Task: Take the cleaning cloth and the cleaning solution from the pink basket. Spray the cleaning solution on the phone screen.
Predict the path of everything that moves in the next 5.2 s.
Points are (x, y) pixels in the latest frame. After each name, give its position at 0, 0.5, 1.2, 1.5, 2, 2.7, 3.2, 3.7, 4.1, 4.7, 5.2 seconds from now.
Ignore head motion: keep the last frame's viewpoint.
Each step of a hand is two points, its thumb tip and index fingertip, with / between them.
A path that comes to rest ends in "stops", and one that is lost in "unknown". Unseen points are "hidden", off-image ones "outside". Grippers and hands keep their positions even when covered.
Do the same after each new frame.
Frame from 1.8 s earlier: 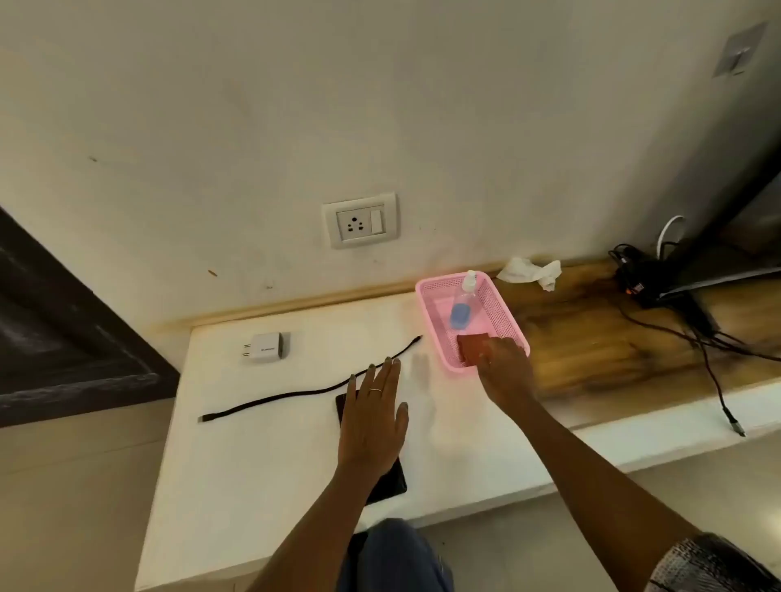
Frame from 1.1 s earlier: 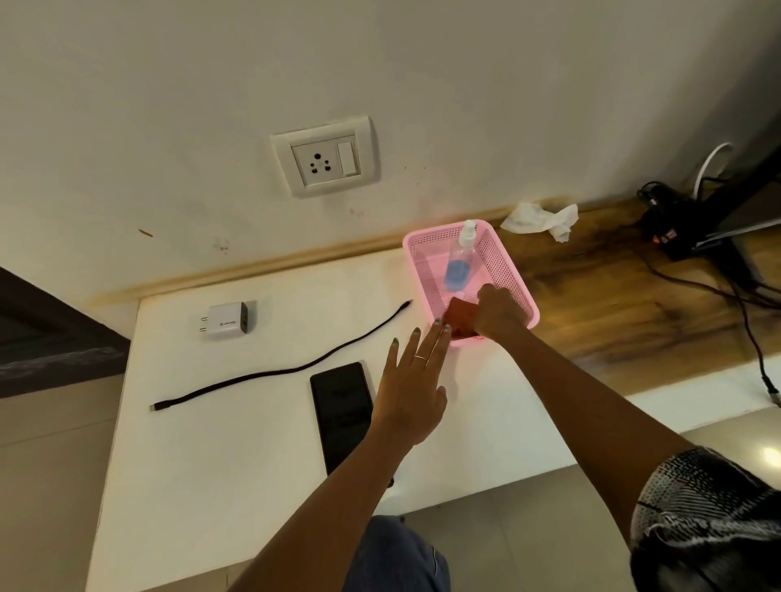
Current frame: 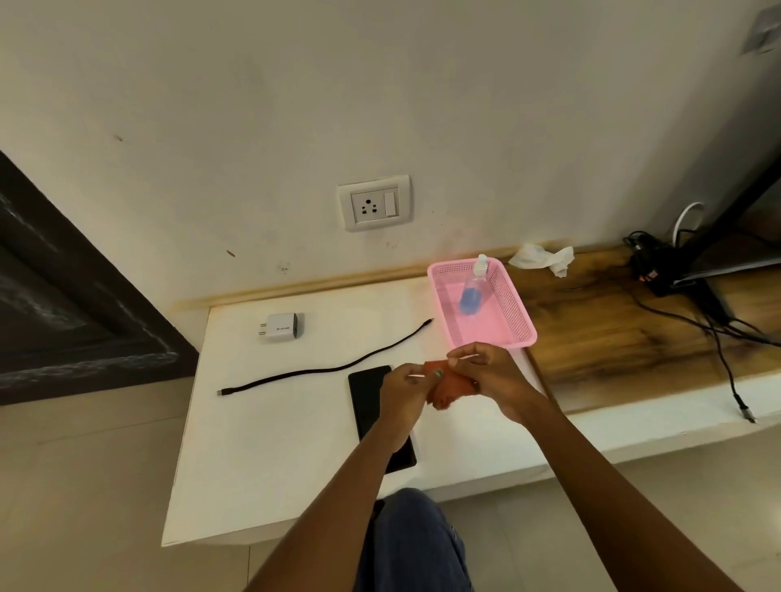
rust-orange cleaning cloth: (450, 382) (455, 423) stops
clear spray bottle with blue liquid: (475, 287) (475, 287) (475, 287) (476, 283) (465, 295) (422, 379) (422, 384) (415, 393) (429, 427) (424, 510) outside
black smartphone: (377, 415) (377, 415) (377, 415) (377, 415) (377, 415) (377, 415) (385, 420) (352, 421) (326, 439) (294, 504) (286, 510)
left hand: (436, 371)/(430, 375) (434, 412)/(428, 402) (471, 307)/(458, 282) (477, 299)/(467, 281) (460, 327)/(453, 293) (347, 414)/(351, 412) (355, 404)/(356, 403) (315, 417)/(325, 411) (284, 423)/(343, 413) (228, 475)/(317, 453) (220, 472)/(291, 470)
right hand: (448, 360)/(451, 357) (474, 411)/(471, 396) (476, 287)/(496, 276) (468, 285)/(484, 266) (461, 290)/(477, 278) (420, 374)/(433, 357) (421, 379)/(435, 362) (409, 380)/(424, 355) (430, 389)/(425, 368) (375, 468)/(384, 402) (294, 510)/(275, 418)

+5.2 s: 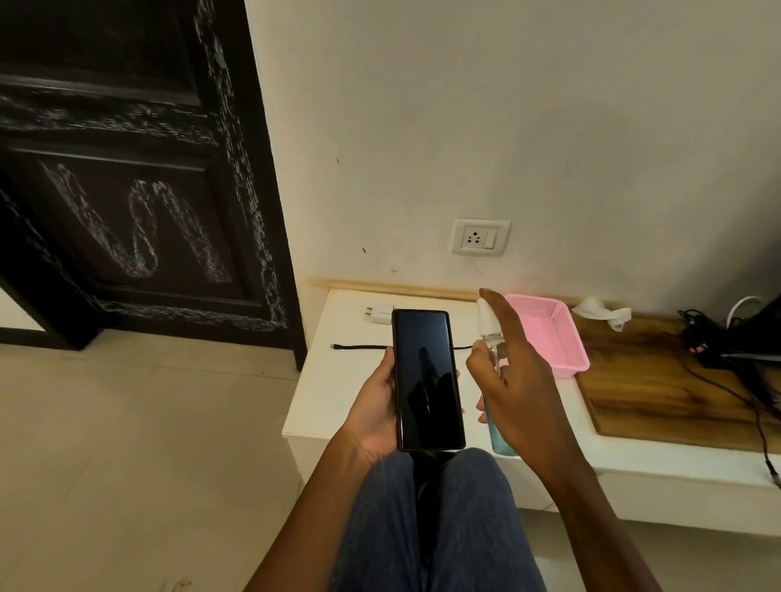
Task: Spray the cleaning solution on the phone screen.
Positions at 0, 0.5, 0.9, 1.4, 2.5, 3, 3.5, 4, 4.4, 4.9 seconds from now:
rust-orange cleaning cloth: (506, 416) (506, 416) (506, 416) (506, 416) (506, 416) (506, 416) (506, 416) (502, 419) (502, 423) (501, 398)
clear spray bottle with blue liquid: (497, 385) (491, 390) (500, 411) (483, 443) (457, 383) (455, 397) stops
black smartphone: (428, 380) (419, 383) (407, 379) (394, 369) (402, 399) (403, 402) (404, 402) (407, 403) stops
left hand: (394, 350)/(437, 357) (388, 353)/(430, 360) (375, 350)/(419, 355) (359, 342)/(404, 347) (376, 371)/(412, 381) (375, 374)/(416, 384) (380, 371)/(422, 383) (384, 373)/(426, 384) stops
right hand: (470, 343)/(482, 289) (464, 351)/(475, 303) (475, 382)/(486, 337) (456, 422)/(465, 372) (449, 373)/(464, 363) (445, 387)/(460, 376) (462, 402)/(472, 375) (506, 420)/(512, 402) (509, 417)/(521, 419) (507, 389)/(517, 384)

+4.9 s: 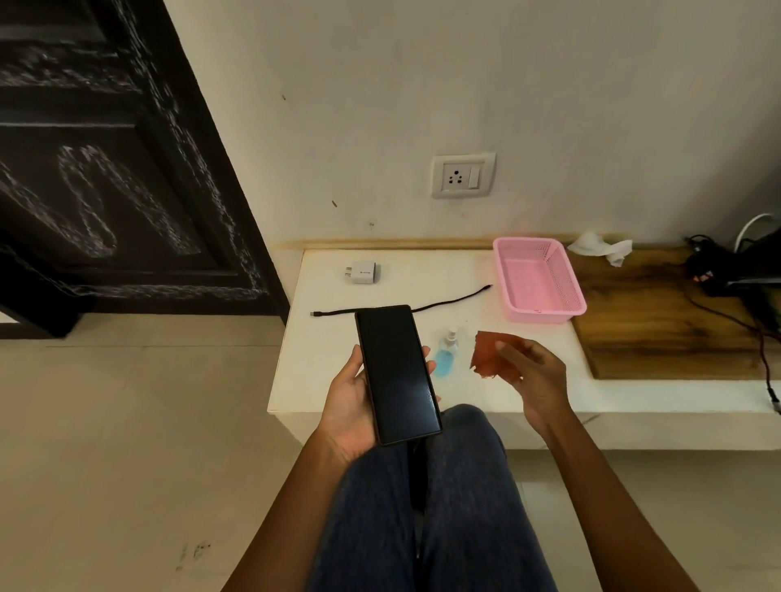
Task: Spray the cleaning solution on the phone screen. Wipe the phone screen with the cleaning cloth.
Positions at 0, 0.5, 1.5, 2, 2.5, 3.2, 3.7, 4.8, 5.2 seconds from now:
rust-orange cleaning cloth: (494, 354) (464, 368) (415, 364) (417, 355) (430, 347) (440, 349) (423, 356) (405, 355) (411, 367)
black smartphone: (398, 373) (395, 393) (409, 404) (404, 400) (409, 395) (413, 402) (417, 404) (423, 412) (423, 415)
left hand: (367, 343)/(415, 347) (360, 355)/(420, 363) (376, 361)/(434, 374) (372, 356)/(431, 370) (372, 353)/(435, 371) (376, 360)/(438, 377) (385, 361)/(440, 375) (397, 366)/(446, 377) (399, 367)/(447, 379)
right hand: (500, 343)/(512, 336) (468, 348)/(476, 338) (435, 366)/(420, 341) (437, 359)/(422, 334) (446, 357)/(435, 326) (449, 375)/(442, 335) (441, 365)/(427, 334) (418, 364)/(404, 330) (419, 368)/(411, 340)

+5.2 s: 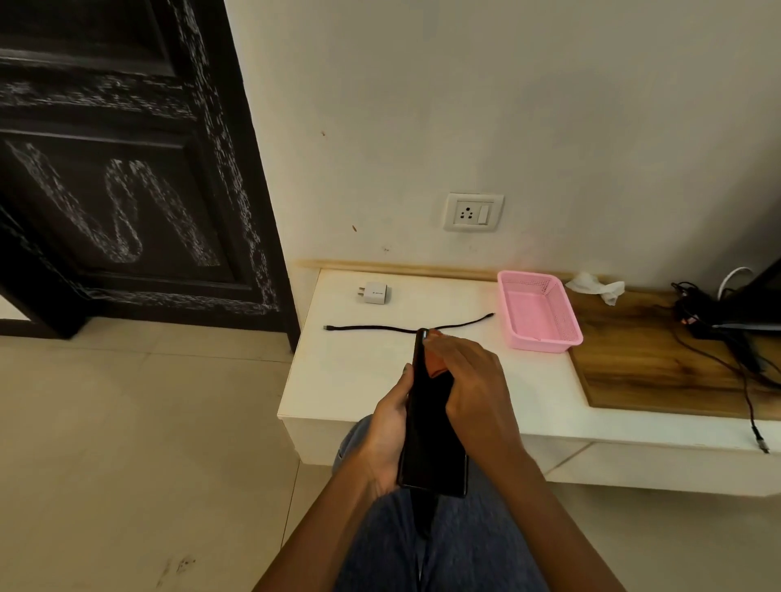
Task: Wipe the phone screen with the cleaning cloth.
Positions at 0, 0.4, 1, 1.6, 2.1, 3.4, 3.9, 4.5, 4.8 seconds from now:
rust-orange cleaning cloth: (434, 359) (428, 365) (425, 367) (425, 380) (434, 375) (428, 378) (424, 385) (443, 381) (419, 399)
right hand: (436, 367)/(430, 343) (432, 373)/(423, 351) (433, 380)/(419, 352) (442, 397)/(421, 368) (444, 389)/(429, 363) (438, 398)/(422, 366) (433, 408)/(419, 376) (450, 401)/(439, 373) (431, 424)/(413, 389)

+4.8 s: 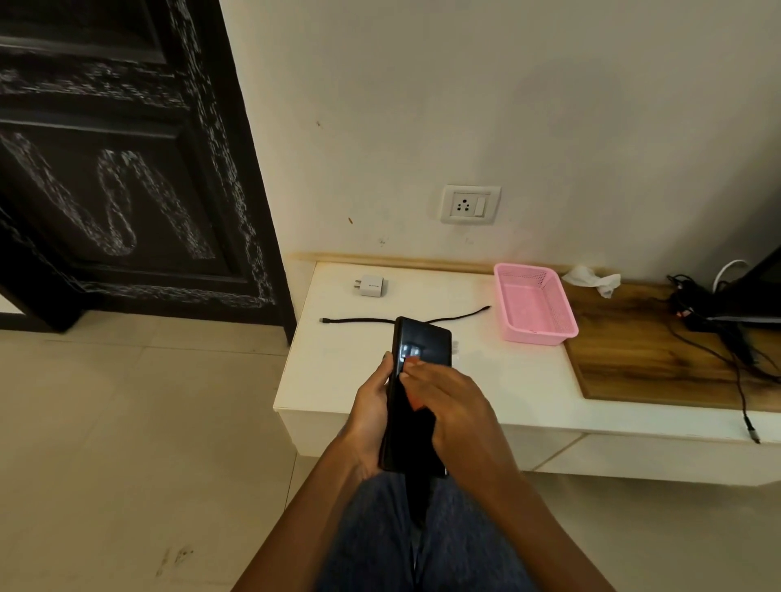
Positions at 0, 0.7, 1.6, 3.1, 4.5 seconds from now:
rust-orange cleaning cloth: (414, 389) (443, 375) (448, 354) (432, 381) (427, 396)
black smartphone: (416, 397) (413, 391) (415, 393) (404, 386) (393, 377)
left hand: (398, 352)/(440, 372) (384, 348)/(434, 365) (388, 350)/(441, 370) (370, 348)/(421, 365) (365, 339)/(422, 355)
right hand: (425, 414)/(408, 379) (459, 386)/(441, 365) (463, 374)/(449, 343) (439, 391)/(430, 369) (435, 405)/(422, 384)

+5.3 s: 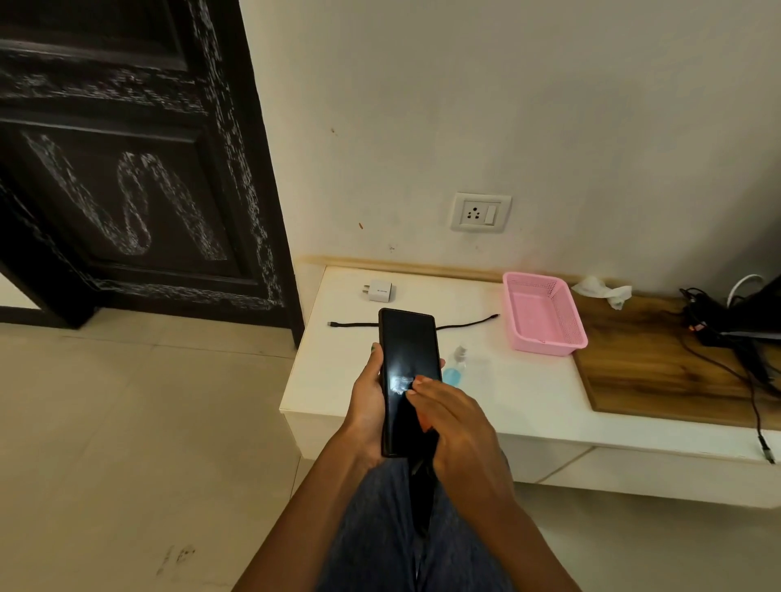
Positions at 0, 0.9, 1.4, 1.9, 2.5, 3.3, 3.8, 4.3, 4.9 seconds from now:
rust-orange cleaning cloth: (423, 410) (437, 395) (431, 393) (420, 393) (407, 423) (404, 420) (397, 438) (381, 453) (385, 428)
black smartphone: (411, 382) (417, 390) (422, 393) (421, 392) (417, 392) (415, 395) (407, 392) (391, 388) (394, 384)
left hand: (383, 342)/(433, 365) (397, 350)/(444, 373) (399, 353)/(447, 377) (400, 352)/(444, 376) (389, 354)/(439, 376) (388, 356)/(437, 381) (377, 356)/(430, 378) (359, 352)/(411, 369) (362, 351)/(413, 367)
right hand: (431, 420)/(415, 393) (454, 400)/(433, 378) (443, 401)/(424, 376) (426, 404)/(409, 363) (410, 438)/(396, 402) (408, 429)/(394, 396) (405, 441)/(383, 415) (383, 456)/(368, 431) (391, 436)/(372, 408)

